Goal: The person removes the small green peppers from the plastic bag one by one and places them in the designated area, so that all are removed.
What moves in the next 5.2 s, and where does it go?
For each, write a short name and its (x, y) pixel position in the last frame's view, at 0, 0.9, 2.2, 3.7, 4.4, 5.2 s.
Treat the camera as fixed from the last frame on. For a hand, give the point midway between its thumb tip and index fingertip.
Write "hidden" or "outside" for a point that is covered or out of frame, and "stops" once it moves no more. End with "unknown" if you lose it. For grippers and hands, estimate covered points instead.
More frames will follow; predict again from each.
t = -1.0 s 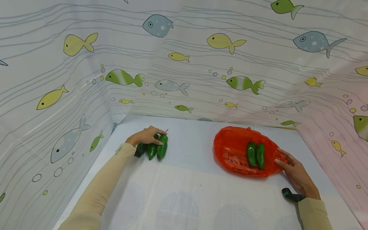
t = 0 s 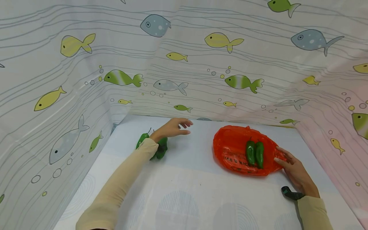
left hand: (188, 130) (220, 136) (247, 144) (251, 151) (249, 149) (246, 144)

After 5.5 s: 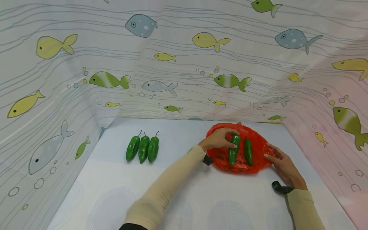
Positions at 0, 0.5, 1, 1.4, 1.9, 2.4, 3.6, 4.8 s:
small green pepper: (234, 149) (231, 153) (222, 149) (211, 147) (196, 146) (183, 145) (164, 148) (160, 150)
left hand: (236, 142) (233, 146) (224, 142) (212, 140) (196, 138) (184, 136) (164, 140) (160, 139)

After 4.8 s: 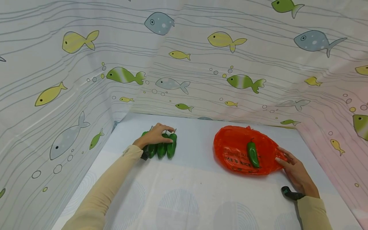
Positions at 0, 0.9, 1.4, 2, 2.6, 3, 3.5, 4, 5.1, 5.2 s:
left hand: (170, 136) (194, 134) (215, 135) (235, 141) (245, 144) (249, 144) (253, 148) (254, 150) (251, 146) (251, 146)

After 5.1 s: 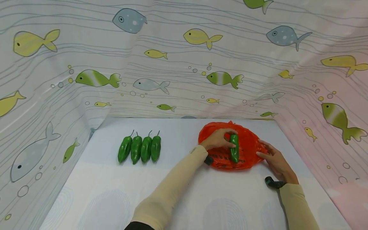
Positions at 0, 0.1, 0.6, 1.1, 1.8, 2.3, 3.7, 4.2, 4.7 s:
small green pepper: (234, 148) (234, 148) (233, 150) (228, 148) (218, 145) (204, 142) (168, 149) (164, 148) (162, 148)
left hand: (234, 141) (234, 141) (233, 142) (228, 141) (218, 137) (204, 135) (167, 141) (164, 141) (161, 140)

